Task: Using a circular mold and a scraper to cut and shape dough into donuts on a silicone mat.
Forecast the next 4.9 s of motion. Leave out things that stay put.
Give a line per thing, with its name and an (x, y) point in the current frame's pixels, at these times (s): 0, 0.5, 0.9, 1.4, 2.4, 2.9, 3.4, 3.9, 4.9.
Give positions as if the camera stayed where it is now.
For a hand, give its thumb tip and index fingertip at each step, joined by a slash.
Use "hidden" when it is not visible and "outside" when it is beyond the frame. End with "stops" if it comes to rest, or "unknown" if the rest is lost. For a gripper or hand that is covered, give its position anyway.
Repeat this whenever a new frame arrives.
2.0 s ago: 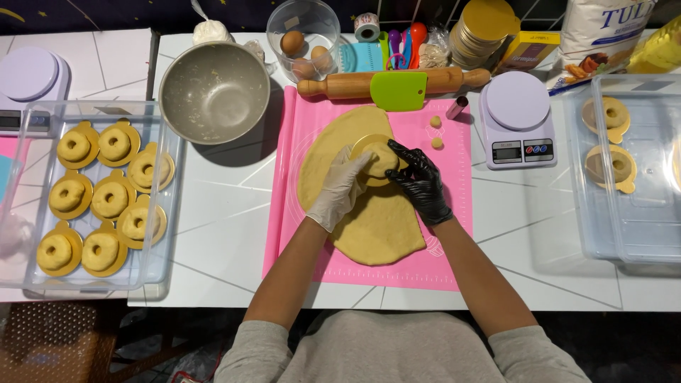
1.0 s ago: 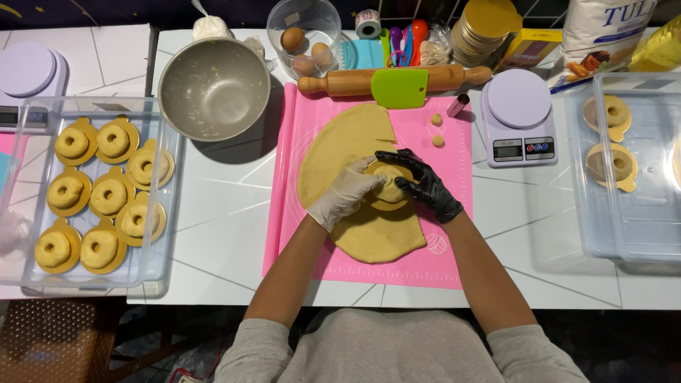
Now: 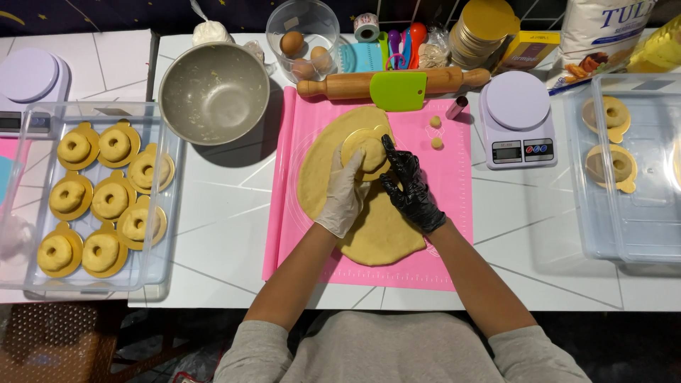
dough donut on gold cardboard base: (368, 154) (381, 158) (380, 156) (383, 163) (397, 170) (393, 204) (387, 182) (391, 168) (380, 159)
left hand: (366, 148)/(351, 138) (376, 154)/(369, 141) (364, 149)/(363, 144) (367, 154)/(364, 152) (379, 161)/(378, 168) (390, 173)/(390, 179) (371, 157)/(374, 166) (369, 153)/(372, 155) (357, 142)/(370, 138)
right hand: (379, 174)/(385, 149) (394, 160)/(397, 140) (393, 160)/(398, 135) (369, 187)/(389, 136) (378, 174)/(394, 148) (399, 176)/(379, 184) (394, 178)/(383, 159) (373, 189)/(386, 146) (403, 161)/(404, 139)

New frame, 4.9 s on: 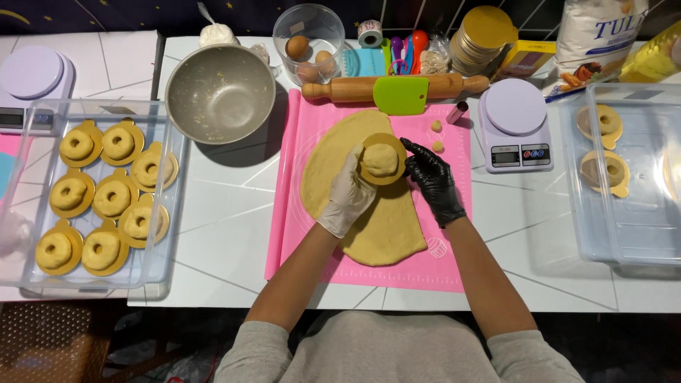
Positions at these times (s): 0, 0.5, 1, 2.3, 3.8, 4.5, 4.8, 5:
dough donut on gold cardboard base: (381, 160) (365, 162) (364, 174) stops
small metal tube cutter: (456, 113) (456, 110) (390, 168) (369, 173) stops
left hand: (359, 142)/(371, 139) (339, 142)/(366, 135) (332, 146)/(374, 140) (344, 137)/(363, 151) (334, 128)/(360, 158) (341, 130)/(373, 151) (335, 128)/(371, 145) (346, 130)/(375, 145)
right hand: (403, 162)/(405, 141) (436, 132)/(441, 111) (395, 166)/(395, 152) (376, 179)/(372, 167) (377, 178)/(379, 170) (374, 177)/(376, 166) (376, 185)/(377, 175) (376, 180)/(378, 168)

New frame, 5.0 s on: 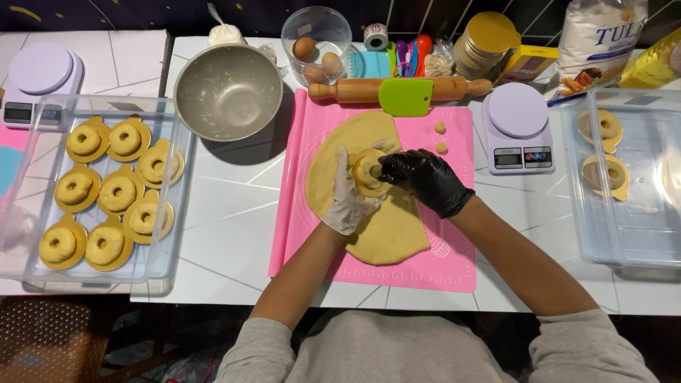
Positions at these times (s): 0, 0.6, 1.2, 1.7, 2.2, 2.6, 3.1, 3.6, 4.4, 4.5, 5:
left hand: (357, 127)/(384, 142) (351, 127)/(377, 140) (380, 143)/(389, 148) (377, 148)/(388, 144) (374, 150)/(387, 141) (381, 158)/(387, 150) (374, 180)/(372, 167) (381, 178)/(383, 151) (381, 171)/(382, 147) (382, 171)/(382, 149) (378, 175)/(381, 162)
right hand: (383, 178)/(385, 167) (378, 176)/(384, 162) (380, 177)/(380, 164) (376, 179)/(378, 165) (379, 171)/(378, 153) (380, 173)/(381, 160) (379, 175)/(378, 163) (380, 173)/(384, 166) (377, 176)/(382, 168) (377, 174)/(384, 166) (383, 158)/(389, 157)

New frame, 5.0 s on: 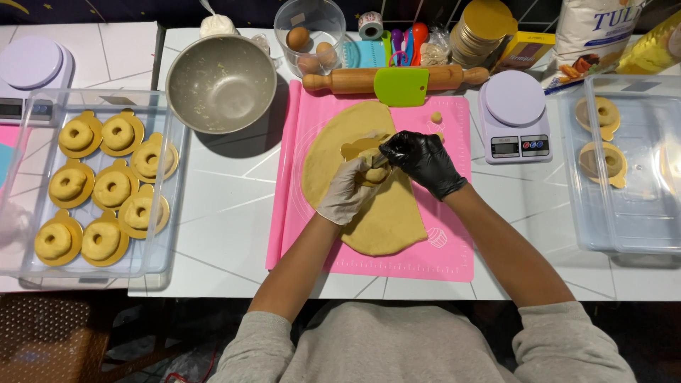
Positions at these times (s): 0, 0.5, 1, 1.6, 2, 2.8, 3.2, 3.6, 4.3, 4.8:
small metal tube cutter: (382, 157) (399, 144) (403, 151) (459, 131) (450, 135) (454, 118) (465, 106) (458, 110) stops
left hand: (374, 165)/(377, 152) (366, 140)/(376, 132) (354, 135)/(383, 127) (349, 137)/(386, 129) (345, 137)/(384, 128) (347, 137)/(384, 129) (367, 136)/(402, 129) (361, 135)/(385, 141) (360, 126)/(387, 127) (354, 130)/(389, 140)
right hand: (379, 148)/(385, 147) (409, 133)/(411, 126) (401, 158)/(410, 148) (461, 128)/(458, 132) (451, 129)/(454, 135) (457, 120)/(465, 132) (441, 136)/(446, 115) (379, 188)/(382, 170) (362, 176)/(376, 167) (364, 187)/(372, 170)

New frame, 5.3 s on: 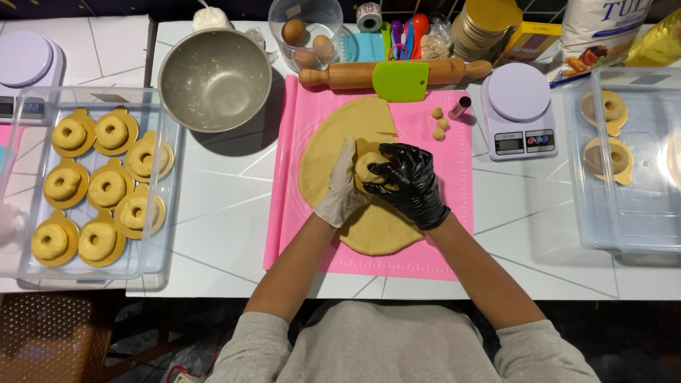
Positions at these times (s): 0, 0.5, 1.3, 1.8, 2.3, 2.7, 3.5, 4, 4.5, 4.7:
dough donut on gold cardboard base: (371, 168) (377, 168) (382, 178) (387, 176) stops
left hand: (353, 131)/(376, 142) (358, 132)/(385, 143) (363, 127)/(386, 149) (382, 134)/(388, 145) (374, 137)/(393, 151) (377, 138)/(387, 152) (381, 138)/(390, 148) (382, 139)/(389, 147) (367, 134)/(381, 149) (378, 140)/(385, 142)
right hand: (367, 185)/(372, 168) (373, 182)/(377, 164) (379, 198)/(383, 178) (381, 195)/(383, 176) (376, 195)/(388, 176) (378, 194)/(391, 176) (375, 189)/(391, 172) (375, 191)/(388, 171) (388, 189)/(396, 147) (387, 192)/(393, 148)

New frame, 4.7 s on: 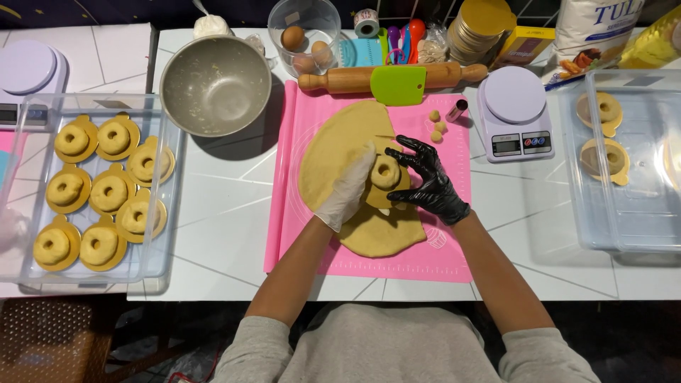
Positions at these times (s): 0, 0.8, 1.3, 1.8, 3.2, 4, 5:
dough donut on gold cardboard base: (385, 174) (388, 181) (386, 181) (393, 180) (394, 162) (376, 157) (367, 151)
left hand: (376, 143)/(384, 146) (401, 163)/(393, 162) (378, 154)/(379, 158) (392, 148)/(381, 144) (384, 151)/(386, 138) (379, 147)/(369, 138) (368, 140)/(353, 135)
right hand: (386, 195)/(391, 151) (379, 203)/(388, 163) (388, 199)/(393, 163) (377, 197)/(387, 154) (378, 170)/(397, 168) (390, 164)/(402, 145) (384, 186)/(392, 152)

